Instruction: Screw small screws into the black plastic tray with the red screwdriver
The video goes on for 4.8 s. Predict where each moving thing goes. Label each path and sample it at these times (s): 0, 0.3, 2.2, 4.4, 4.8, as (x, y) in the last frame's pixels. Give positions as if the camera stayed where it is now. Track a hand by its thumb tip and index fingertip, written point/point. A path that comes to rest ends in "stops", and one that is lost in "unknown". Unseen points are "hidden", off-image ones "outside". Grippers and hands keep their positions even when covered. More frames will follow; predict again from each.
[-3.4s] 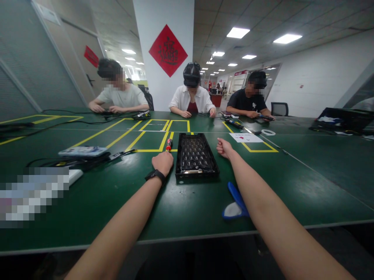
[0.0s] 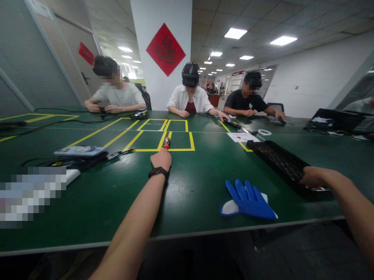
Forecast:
small green circuit board: (318, 188) (319, 188) (313, 187) (309, 186) (307, 185)
right hand: (296, 173)/(302, 171) (297, 176)/(303, 173) (309, 182)/(309, 182) (313, 184)/(309, 185) (312, 186)/(310, 187)

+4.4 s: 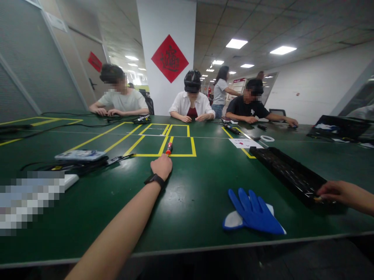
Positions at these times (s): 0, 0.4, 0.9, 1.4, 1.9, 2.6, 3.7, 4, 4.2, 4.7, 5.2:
black plastic tray: (290, 174) (290, 174) (291, 175) (297, 178) (252, 173) (191, 167) stops
red screwdriver: (169, 151) (170, 151) (174, 152) (172, 151) (169, 153) (159, 146) (200, 131) (215, 146) (215, 154) stops
small green circuit board: (321, 199) (319, 198) (303, 177) (193, 161) stops
left hand: (168, 158)/(166, 160) (170, 159)/(166, 162) (171, 159)/(167, 163) (172, 160)/(168, 166) (171, 161)/(168, 166) (164, 155)/(166, 161) (185, 153)/(183, 155) (181, 156)/(182, 154) (183, 161)/(185, 160) (187, 163)/(187, 158) (189, 163)/(188, 160)
right hand: (324, 196)/(319, 196) (323, 198)/(320, 199) (305, 177)/(303, 174) (309, 169)/(315, 177) unknown

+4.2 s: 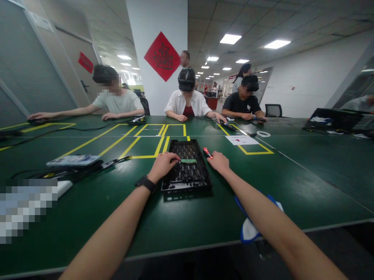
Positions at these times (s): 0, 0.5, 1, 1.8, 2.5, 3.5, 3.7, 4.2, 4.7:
small green circuit board: (188, 161) (190, 162) (190, 161) (187, 160) (187, 159) (191, 158) (188, 164) (182, 183) (181, 183)
left hand: (178, 161)/(180, 161) (182, 163)/(182, 159) (184, 163)/(183, 160) (185, 164)/(181, 163) (182, 161)/(182, 160) (176, 152)/(178, 149) (168, 153)/(169, 148) (170, 156)/(170, 152) (171, 156)/(172, 151)
right hand: (209, 159)/(212, 159) (208, 158)/(213, 158) (208, 158)/(212, 158) (207, 158)/(212, 158) (205, 153)/(206, 153) (196, 159)/(195, 161) (194, 164)/(193, 164) (187, 181)/(188, 180) (186, 182)/(187, 182)

